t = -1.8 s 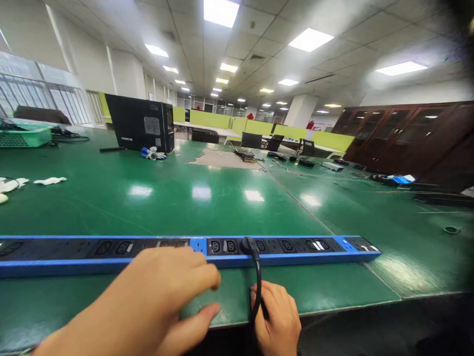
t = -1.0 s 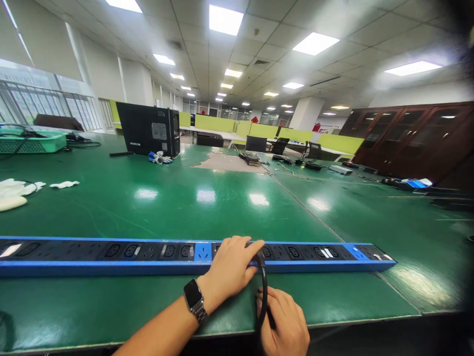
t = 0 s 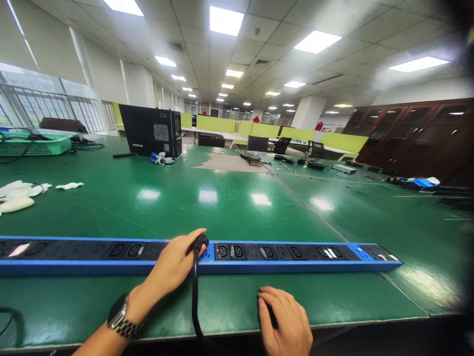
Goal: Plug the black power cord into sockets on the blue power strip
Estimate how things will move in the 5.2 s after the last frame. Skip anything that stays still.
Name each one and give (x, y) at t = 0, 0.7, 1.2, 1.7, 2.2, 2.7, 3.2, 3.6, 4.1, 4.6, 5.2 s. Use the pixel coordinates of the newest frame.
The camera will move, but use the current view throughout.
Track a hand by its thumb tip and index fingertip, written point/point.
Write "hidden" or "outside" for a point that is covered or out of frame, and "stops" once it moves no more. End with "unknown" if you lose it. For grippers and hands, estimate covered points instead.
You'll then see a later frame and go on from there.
black power cord with plug: (196, 255) (206, 264) (143, 243) (143, 264) (140, 264) (143, 268) (183, 260) (207, 262) (206, 262) (271, 257) (263, 264)
left hand: (203, 244)/(207, 231) (203, 260)/(213, 241) (162, 230)/(162, 216) (152, 252)/(158, 237) (149, 253)/(160, 239) (156, 262)/(158, 238) (189, 251)/(194, 236) (200, 258)/(211, 243) (189, 266)/(193, 232) (194, 269)/(194, 238) (195, 270)/(194, 239)
right hand: (263, 303)/(259, 298) (262, 302)/(258, 298) (262, 302)/(259, 297) (262, 302)/(258, 298) (262, 302)/(258, 298) (261, 301)/(257, 298) (261, 302)/(258, 298) (260, 301)/(257, 297) (201, 261)/(210, 242) (255, 241)/(260, 232) (249, 253)/(252, 241)

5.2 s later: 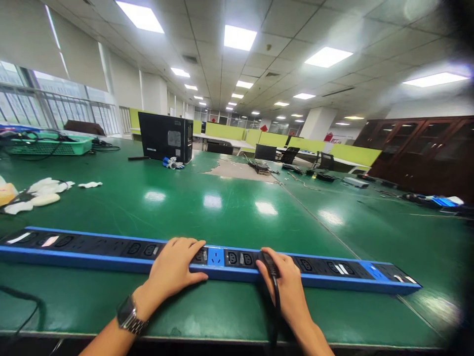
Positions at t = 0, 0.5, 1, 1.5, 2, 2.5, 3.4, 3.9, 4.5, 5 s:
black power cord with plug: (273, 275) (273, 274) (272, 273) (271, 275) (269, 270) (207, 260) (192, 243) (151, 261) (159, 266) (158, 265)
left hand: (205, 274)/(205, 244) (204, 273)/(205, 242) (265, 280)/(271, 253) (261, 266)/(274, 255) (263, 263)/(275, 250) (216, 249)/(217, 239) (203, 232)/(201, 219) (166, 252)/(168, 240) (167, 267)/(173, 232) (154, 260)/(167, 225)
right hand: (259, 262)/(262, 250) (260, 295)/(283, 267) (277, 305)/(273, 303) (275, 304)/(271, 304) (276, 304)/(271, 305) (271, 303)/(270, 306) (272, 303)/(269, 305) (272, 302)/(270, 304) (234, 292)/(232, 290) (161, 258)/(157, 242)

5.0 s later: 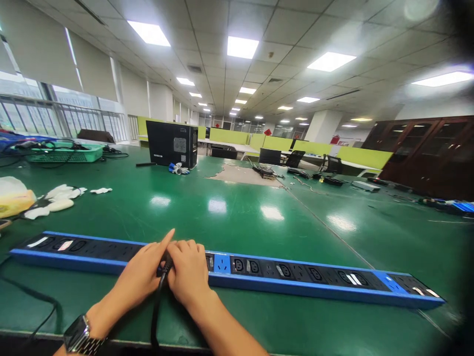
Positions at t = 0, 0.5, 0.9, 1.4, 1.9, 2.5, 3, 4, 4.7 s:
black power cord with plug: (165, 271) (248, 264) (229, 272) (223, 275) (228, 273) (277, 281) (275, 276) (279, 284) (238, 270)
left hand: (161, 266)/(173, 231) (173, 274)/(173, 231) (174, 272)/(176, 233) (184, 272)/(188, 244) (227, 263)/(238, 250) (270, 271)/(276, 261) (268, 268)/(273, 260) (180, 252)/(177, 242) (179, 250)/(179, 245)
right hand: (167, 264)/(164, 248) (232, 251)/(231, 243) (221, 259)/(222, 253) (229, 285)/(234, 254) (260, 319)/(269, 346) (290, 321)/(295, 354) (283, 319)/(292, 351) (269, 275)/(271, 255) (221, 257)/(224, 252)

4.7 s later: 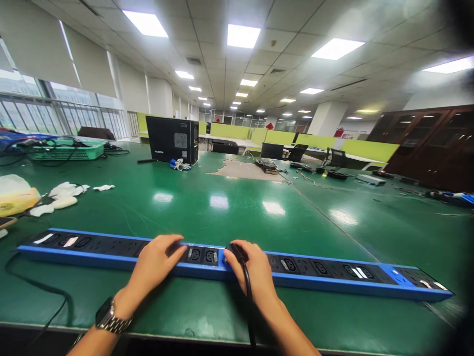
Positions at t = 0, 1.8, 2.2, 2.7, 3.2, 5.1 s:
black power cord with plug: (243, 264) (172, 265) (173, 264) (247, 259) (239, 261) (231, 270)
left hand: (184, 245)/(183, 239) (180, 257)/(183, 242) (171, 261)/(176, 228) (176, 264)/(176, 228) (176, 266)/(175, 228) (224, 260)/(236, 250)
right hand: (226, 251)/(229, 247) (255, 301)/(259, 319) (174, 259)/(173, 239) (234, 247)/(234, 238) (225, 255)/(225, 244) (272, 318)/(285, 353)

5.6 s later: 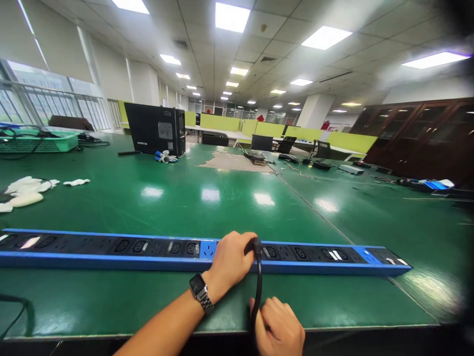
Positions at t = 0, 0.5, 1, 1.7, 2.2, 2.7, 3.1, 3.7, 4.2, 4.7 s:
black power cord with plug: (258, 259) (264, 261) (265, 266) (220, 253) (209, 262) (208, 260) (146, 237) (146, 262) (147, 262) (220, 256)
left hand: (253, 250)/(259, 242) (256, 253)/(260, 246) (203, 264)/(206, 231) (183, 266)/(183, 234) (190, 263)/(192, 234) (216, 251)/(219, 239) (165, 225)/(160, 212) (162, 257)/(163, 236) (146, 256)/(153, 226) (155, 260)/(152, 225)
right hand: (254, 303)/(263, 333) (278, 292)/(289, 326) (258, 262)/(260, 244) (206, 243)/(209, 238) (208, 262)/(211, 239) unknown

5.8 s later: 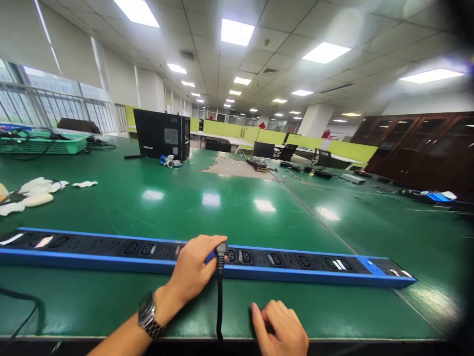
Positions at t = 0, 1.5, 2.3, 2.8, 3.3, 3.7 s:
black power cord with plug: (221, 264) (270, 271) (219, 264) (216, 267) (196, 248) (143, 257)
left hand: (219, 255)/(229, 240) (229, 280)/(231, 237) (194, 271)/(195, 243) (201, 268)/(207, 241) (204, 238)/(204, 223) (163, 246)/(163, 236)
right hand: (253, 305)/(262, 329) (262, 266)/(263, 247) (212, 254)/(216, 245) (237, 291)/(247, 265) (245, 306)/(250, 320) (245, 304)/(249, 321)

